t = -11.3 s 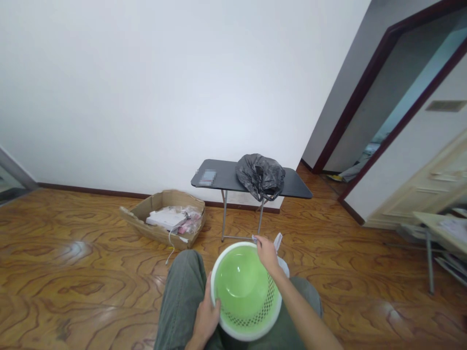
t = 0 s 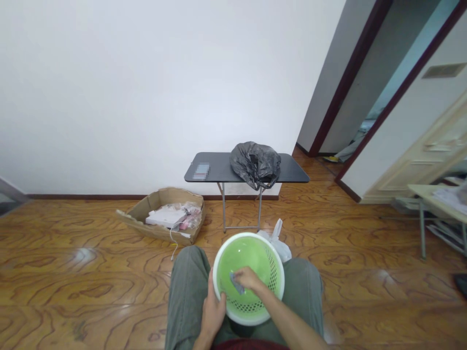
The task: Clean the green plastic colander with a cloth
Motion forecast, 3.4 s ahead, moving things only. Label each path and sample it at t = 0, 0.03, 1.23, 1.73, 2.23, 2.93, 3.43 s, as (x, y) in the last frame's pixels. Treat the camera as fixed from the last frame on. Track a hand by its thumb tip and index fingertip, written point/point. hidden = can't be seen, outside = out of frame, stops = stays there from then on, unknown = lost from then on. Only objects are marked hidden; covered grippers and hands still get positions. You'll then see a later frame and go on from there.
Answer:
small grayish-purple cloth: (236, 282) (237, 279) (251, 234) (247, 233) (216, 256) (270, 250) hidden
left hand: (224, 293)/(211, 270) (224, 293)/(212, 270) (221, 291)/(212, 269) (222, 291)/(211, 268) (223, 289)/(218, 273) (221, 285)/(220, 279) (220, 286)/(219, 279)
right hand: (237, 281)/(232, 283) (236, 276)/(231, 276) (257, 239)/(248, 233) (250, 240)/(241, 234) (215, 268)/(210, 265) (276, 259)/(267, 252) unknown

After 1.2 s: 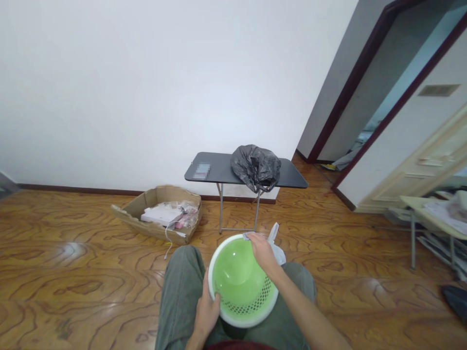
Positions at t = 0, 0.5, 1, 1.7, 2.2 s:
small grayish-purple cloth: (247, 236) (244, 235) (212, 257) (266, 253) hidden
left hand: (215, 292)/(207, 269) (216, 292)/(206, 268) (217, 290)/(213, 274) (216, 286)/(215, 280) (214, 287)/(213, 280)
right hand: (253, 242)/(245, 235) (246, 242)/(238, 236) (211, 268)/(206, 265) (272, 262)/(263, 254) unknown

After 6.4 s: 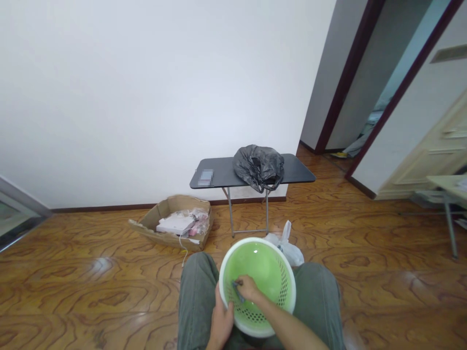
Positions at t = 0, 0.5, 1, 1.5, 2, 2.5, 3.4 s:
small grayish-purple cloth: hidden hidden hidden (250, 237) (219, 263) (261, 238) hidden

